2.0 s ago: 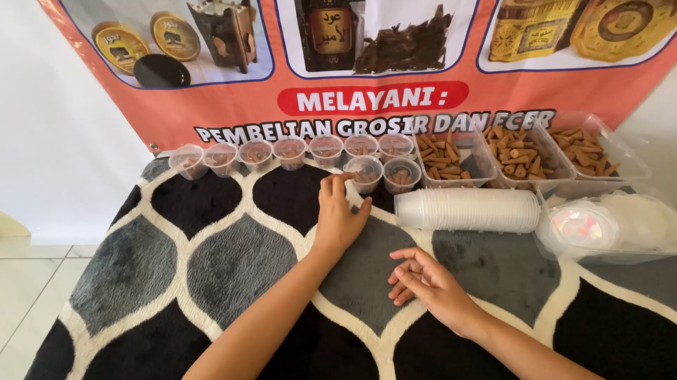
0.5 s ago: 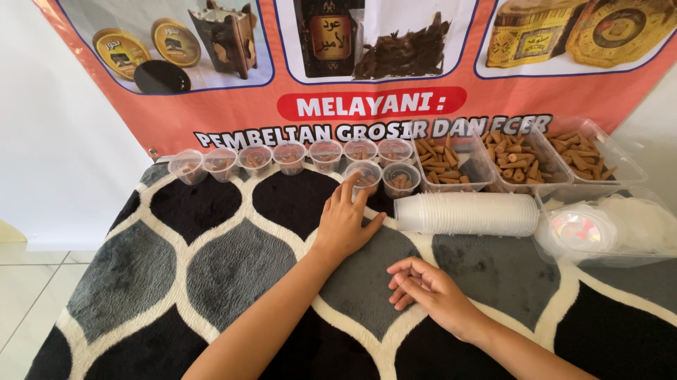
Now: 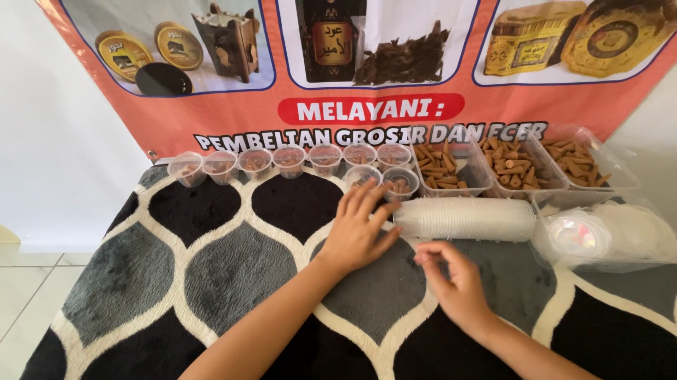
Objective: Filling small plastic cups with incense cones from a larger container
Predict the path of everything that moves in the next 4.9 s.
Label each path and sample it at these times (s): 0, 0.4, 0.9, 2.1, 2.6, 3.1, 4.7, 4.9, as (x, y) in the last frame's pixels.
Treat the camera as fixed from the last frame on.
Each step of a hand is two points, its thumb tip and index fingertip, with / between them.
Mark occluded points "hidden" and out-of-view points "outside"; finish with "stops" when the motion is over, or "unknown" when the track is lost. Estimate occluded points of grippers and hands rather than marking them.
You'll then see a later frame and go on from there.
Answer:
small clear plastic cup: hidden (411, 216) (393, 215) (378, 217) stops
left hand: (401, 228)/(398, 204) (403, 230)/(410, 208) (391, 230)/(397, 207) (381, 241)/(378, 199) (378, 242)/(372, 206) stops
right hand: (421, 259)/(414, 251) (442, 231)/(422, 211) (435, 234)/(429, 213) (435, 240)/(432, 224) outside (430, 377)/outside outside (545, 318)/(492, 324)

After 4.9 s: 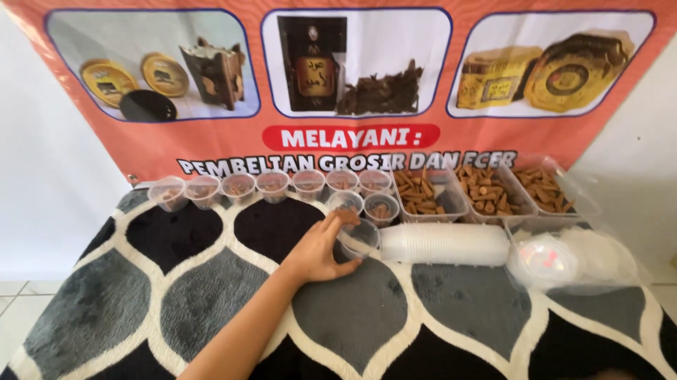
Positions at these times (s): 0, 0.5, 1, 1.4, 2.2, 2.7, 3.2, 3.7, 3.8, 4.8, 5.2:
brown incense cone: hidden hidden hidden (413, 177) (353, 250) stops
brown incense cone: hidden hidden hidden hidden hidden hidden hidden hidden hidden (425, 191) (366, 234)
right hand: (522, 337)/(474, 345) (415, 190)/(414, 189) (406, 212)/(403, 203) (405, 183)/(402, 175) (359, 258)/(353, 256) (356, 262)/(356, 261) (430, 199)/(436, 202) (433, 197)/(435, 218) (434, 201)/(439, 222) (422, 191)/(424, 213) (368, 247)/(372, 250)

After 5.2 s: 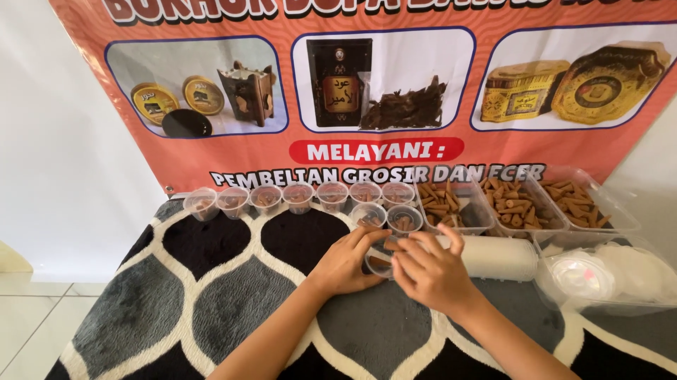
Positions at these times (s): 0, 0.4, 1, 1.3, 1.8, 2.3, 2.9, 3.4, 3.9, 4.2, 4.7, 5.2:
brown incense cone: (391, 246) (383, 250) (380, 255) (380, 256) (386, 259) (385, 257) (383, 257) (385, 257) hidden hidden hidden hidden
brown incense cone: hidden hidden hidden hidden hidden hidden hidden (431, 200) (382, 256) stops
right hand: (393, 259)/(397, 262) (387, 268)/(391, 265) (385, 270)/(385, 266) (385, 268)/(386, 264) (437, 215)/(432, 211) (436, 223)/(426, 218) (429, 215)/(425, 215) (451, 207)/(435, 197) (394, 262)/(381, 260) (394, 265)/(382, 261) (392, 267)/(379, 261) (429, 211)/(414, 205)

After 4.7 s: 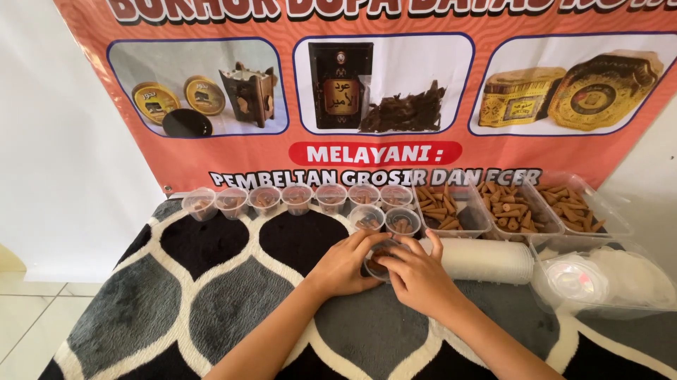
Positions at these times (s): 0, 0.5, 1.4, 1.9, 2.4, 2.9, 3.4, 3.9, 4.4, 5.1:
brown incense cone: hidden hidden hidden hidden hidden (425, 219) (388, 252) stops
right hand: (389, 269)/(376, 264) (427, 213)/(412, 208) (434, 213)/(430, 217) (438, 216)/(434, 223) (436, 207)/(443, 227) (429, 237)/(423, 224) (392, 272)/(388, 264) (384, 278)/(385, 268) (384, 277)/(385, 269) (449, 204)/(443, 205)

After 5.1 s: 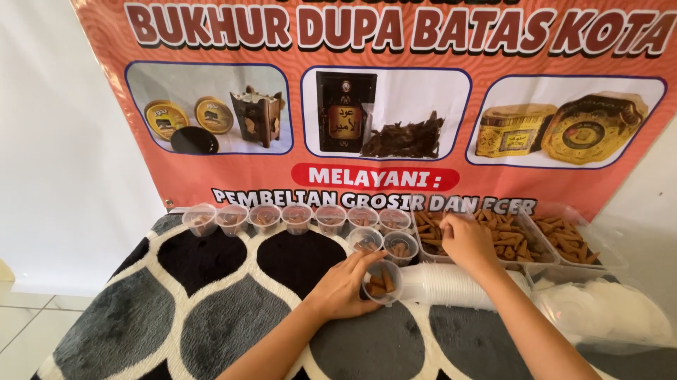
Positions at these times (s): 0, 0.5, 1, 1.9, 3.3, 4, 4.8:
clear round plastic lid: hidden hidden hidden hidden hidden (549, 255) (404, 293)
brown incense cone: hidden hidden hidden (405, 266) (379, 280) hidden hidden
left hand: (383, 305)/(384, 252) (384, 304)/(385, 254) (383, 305)/(391, 282) (385, 295)/(378, 272) (380, 303)/(384, 264) (381, 302)/(376, 247) (394, 313)/(393, 262)
right hand: (447, 231)/(440, 232) (437, 243)/(425, 249) (441, 247)/(446, 250) (421, 290)/(406, 273) (551, 275)/(539, 277) (555, 250)/(552, 256) (415, 296)/(415, 276)

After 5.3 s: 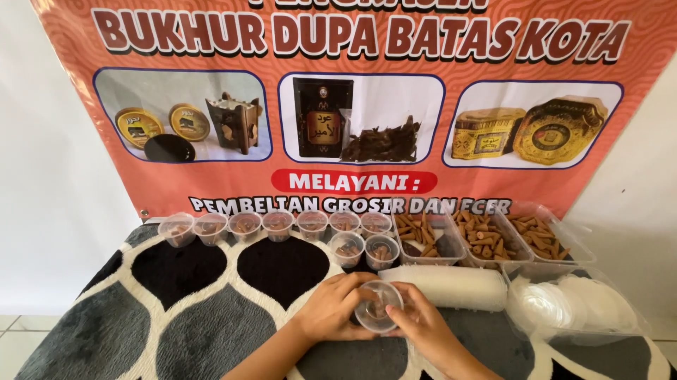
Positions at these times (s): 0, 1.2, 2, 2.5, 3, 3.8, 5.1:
small clear plastic cup: (378, 308) (383, 316) (385, 321) (384, 319) (389, 309) (398, 314) (388, 313)
clear round plastic lid: (379, 304) (384, 309) (386, 316) (385, 315) (390, 306) (400, 312) (391, 312)
left hand: (385, 332)/(374, 294) (383, 298)/(379, 294) (393, 299)/(378, 290) (393, 299)/(377, 284) (383, 297)/(380, 279) (395, 309)/(388, 291) (384, 298)/(387, 280)
right hand: (386, 304)/(383, 292) (392, 299)/(383, 291) (391, 306)/(389, 293) (393, 304)/(390, 289) (397, 305)/(401, 283) (403, 300)/(396, 291) (392, 305)/(387, 294)

